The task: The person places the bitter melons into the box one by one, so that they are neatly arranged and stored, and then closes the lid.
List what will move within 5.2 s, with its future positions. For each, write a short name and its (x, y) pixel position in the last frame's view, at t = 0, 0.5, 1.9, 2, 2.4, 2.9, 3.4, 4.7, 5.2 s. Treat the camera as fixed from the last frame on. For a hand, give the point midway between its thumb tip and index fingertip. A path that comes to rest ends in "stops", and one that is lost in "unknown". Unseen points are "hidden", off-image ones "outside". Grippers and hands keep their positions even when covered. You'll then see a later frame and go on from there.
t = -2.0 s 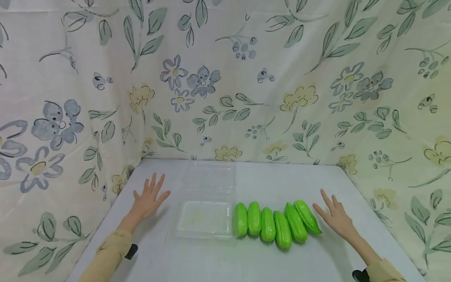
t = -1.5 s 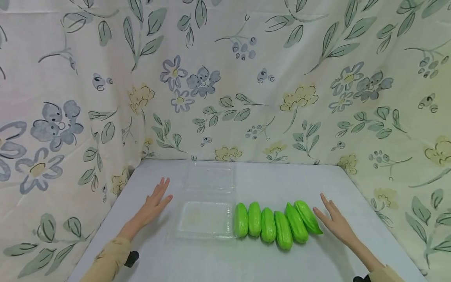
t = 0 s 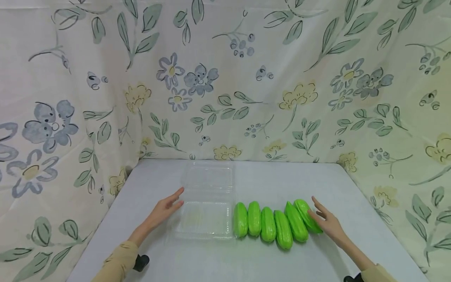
green bitter melon: (308, 215) (308, 215) (307, 215) (307, 215) (308, 214) (310, 210) (308, 204) (274, 198) (253, 196)
right hand: (313, 206) (306, 210) (306, 211) (306, 210) (307, 210) (311, 203) (310, 197) (275, 192) (253, 189)

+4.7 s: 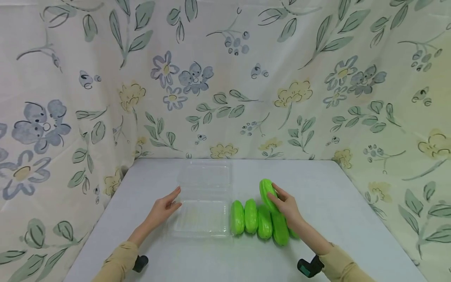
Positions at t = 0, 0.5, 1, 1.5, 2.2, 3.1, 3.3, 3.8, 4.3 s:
green bitter melon: (270, 196) (249, 194) (233, 199) (219, 201) (204, 207) (192, 210) (183, 212) stops
right hand: (271, 190) (250, 187) (233, 192) (218, 194) (203, 200) (192, 202) (191, 203) (185, 209) (185, 210)

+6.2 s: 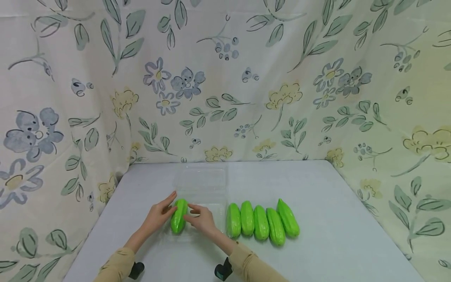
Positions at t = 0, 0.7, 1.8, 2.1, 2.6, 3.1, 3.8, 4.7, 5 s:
right hand: (185, 212) (197, 205) (228, 195) (242, 195) (276, 190) (285, 197) (283, 211) (283, 212) unknown

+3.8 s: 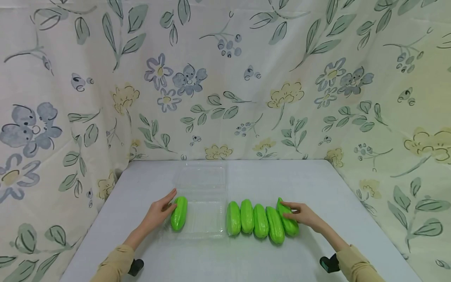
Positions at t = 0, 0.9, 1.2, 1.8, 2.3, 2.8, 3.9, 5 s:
green bitter melon: (288, 217) (288, 217) (288, 217) (288, 217) (288, 217) (287, 217) (288, 209) (290, 196)

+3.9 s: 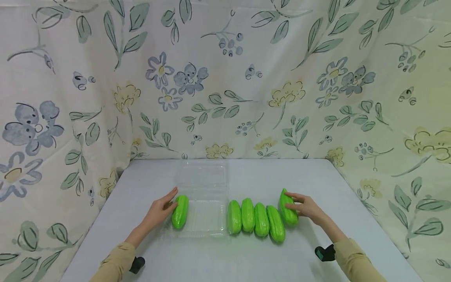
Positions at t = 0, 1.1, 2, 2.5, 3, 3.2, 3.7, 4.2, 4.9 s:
green bitter melon: (288, 208) (290, 195) (286, 196) (282, 195) (277, 194) (275, 194) (268, 194) (259, 195) (247, 197)
right hand: (286, 201) (289, 188) (286, 188) (283, 187) (278, 186) (276, 185) (269, 185) (260, 187) (248, 188)

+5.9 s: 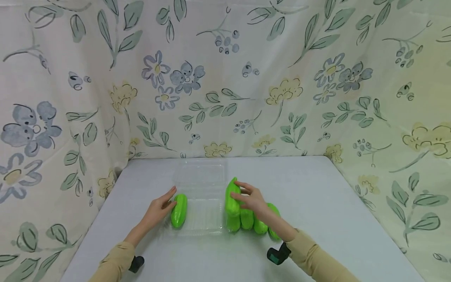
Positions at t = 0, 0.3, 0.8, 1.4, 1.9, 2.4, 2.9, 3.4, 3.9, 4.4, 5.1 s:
green bitter melon: (233, 198) (227, 198) (220, 198) (211, 200) (202, 205) (197, 208) (193, 211) stops
right hand: (232, 190) (227, 189) (219, 190) (210, 192) (200, 197) (193, 200) (190, 203) stops

